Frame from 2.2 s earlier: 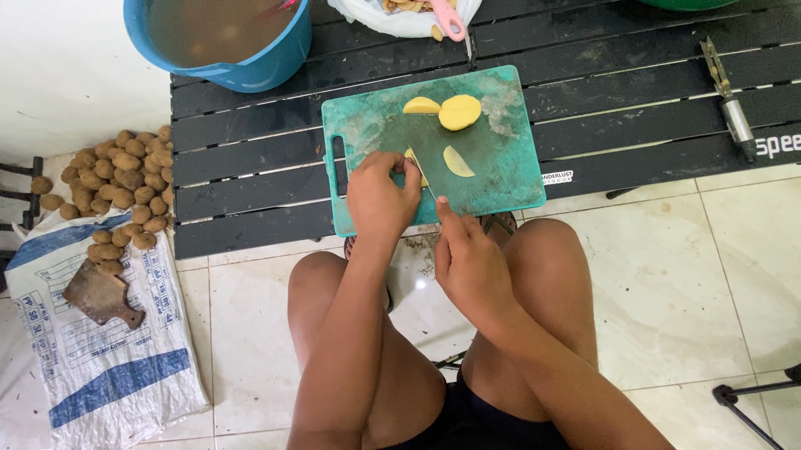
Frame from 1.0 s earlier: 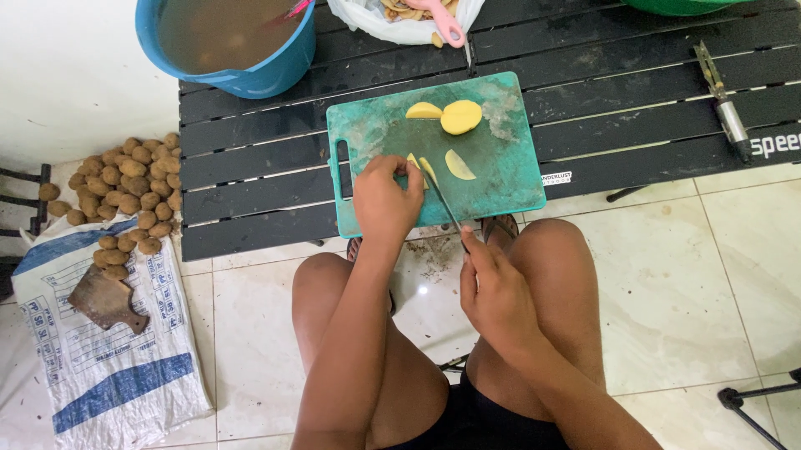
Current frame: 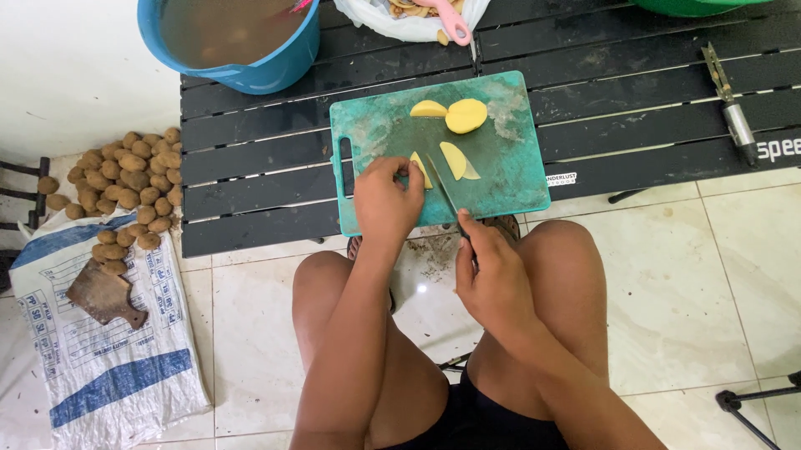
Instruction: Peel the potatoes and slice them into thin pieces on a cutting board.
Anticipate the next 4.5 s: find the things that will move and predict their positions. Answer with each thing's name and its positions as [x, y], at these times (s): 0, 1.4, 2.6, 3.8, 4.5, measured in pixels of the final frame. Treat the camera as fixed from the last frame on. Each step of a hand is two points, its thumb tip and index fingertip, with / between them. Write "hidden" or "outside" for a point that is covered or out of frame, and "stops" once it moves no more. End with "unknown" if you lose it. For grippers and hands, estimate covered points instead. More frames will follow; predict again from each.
black-handled kitchen knife: [451, 202] [435, 195] [456, 223] [441, 207] [431, 188]
right hand: [465, 242]/[460, 214] [450, 240]/[444, 207] [475, 266]/[469, 240] [455, 250]/[450, 219] [445, 231]/[439, 198]

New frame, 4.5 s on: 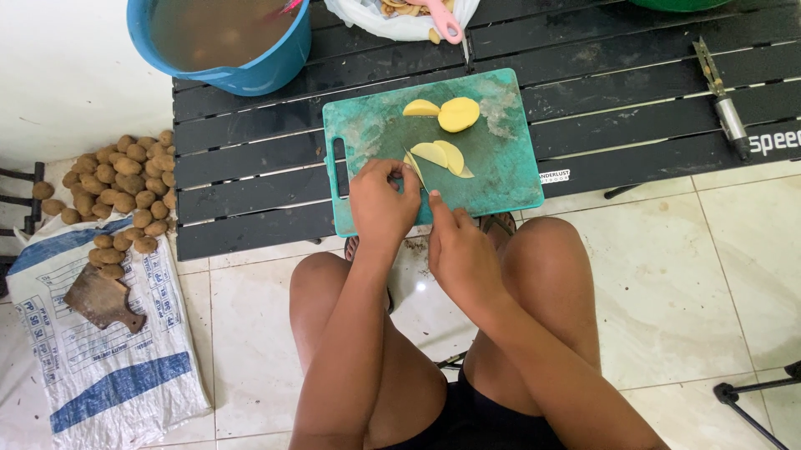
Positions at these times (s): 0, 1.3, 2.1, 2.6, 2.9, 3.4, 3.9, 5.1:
black-handled kitchen knife: [424, 185] [448, 209] [430, 205] [425, 193] [421, 185] [434, 209] [456, 204] [432, 206]
right hand: [439, 228]/[433, 195] [466, 255]/[461, 225] [445, 250]/[441, 218] [440, 236]/[433, 202] [438, 231]/[433, 195] [452, 257]/[447, 225] [473, 252]/[467, 220] [446, 255]/[441, 219]

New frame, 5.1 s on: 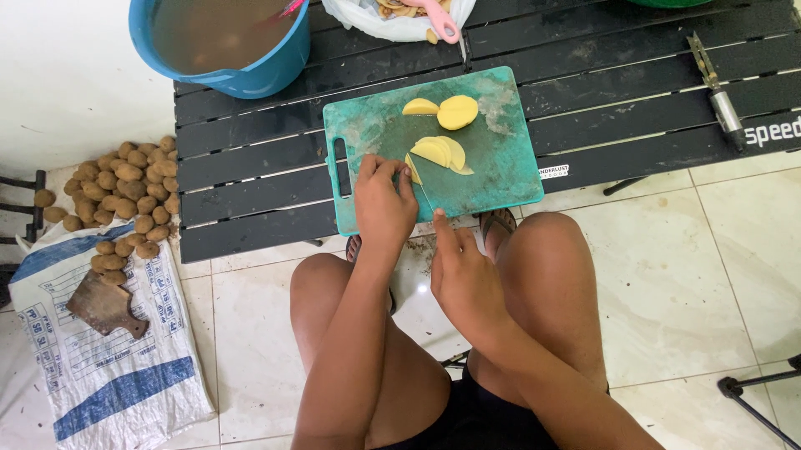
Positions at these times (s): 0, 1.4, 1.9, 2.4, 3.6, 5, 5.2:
black-handled kitchen knife: [429, 202] [439, 214] [442, 198] [426, 184] [428, 204] [420, 204] [420, 202]
right hand: [445, 251]/[439, 215] [463, 264]/[454, 235] [459, 240]/[452, 210] [446, 221]/[435, 192] [443, 235]/[435, 205] [436, 248]/[428, 214] [435, 248]/[429, 214]

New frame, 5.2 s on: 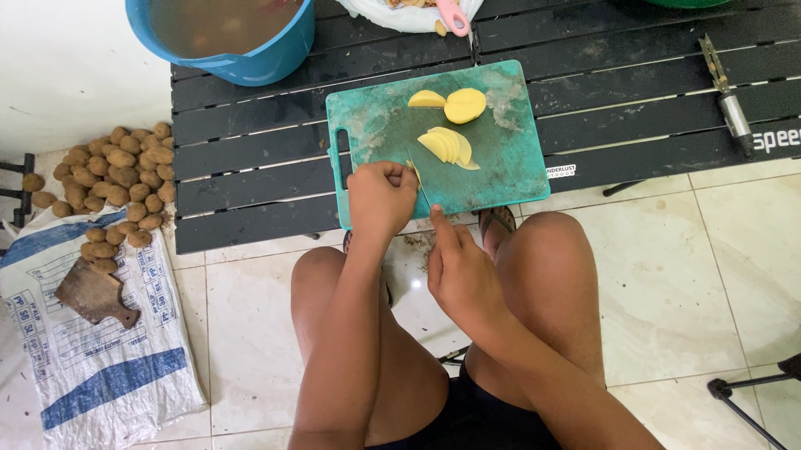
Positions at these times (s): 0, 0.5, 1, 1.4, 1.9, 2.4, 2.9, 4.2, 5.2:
black-handled kitchen knife: [427, 199] [421, 191] [441, 209] [455, 192] [458, 204] [516, 173] [511, 176] [437, 200] [433, 194]
peeled potato wedge: [427, 99] [427, 99] [427, 99] [427, 99] [427, 99] [427, 99] [441, 103] [408, 173] [412, 165]
left hand: [405, 176]/[411, 178] [404, 175]/[411, 179] [399, 177]/[408, 178] [421, 166]/[418, 153] [429, 156]/[423, 146] [419, 134]/[419, 118] [434, 111]/[441, 97] [402, 175]/[402, 171] [408, 175]/[409, 184]
right hand: [441, 246]/[435, 211] [437, 237]/[432, 202] [460, 255]/[453, 222] [472, 236]/[456, 209] [480, 248]/[459, 225] [530, 223]/[521, 189] [528, 222]/[523, 191] [454, 238]/[446, 204] [452, 246]/[442, 210]

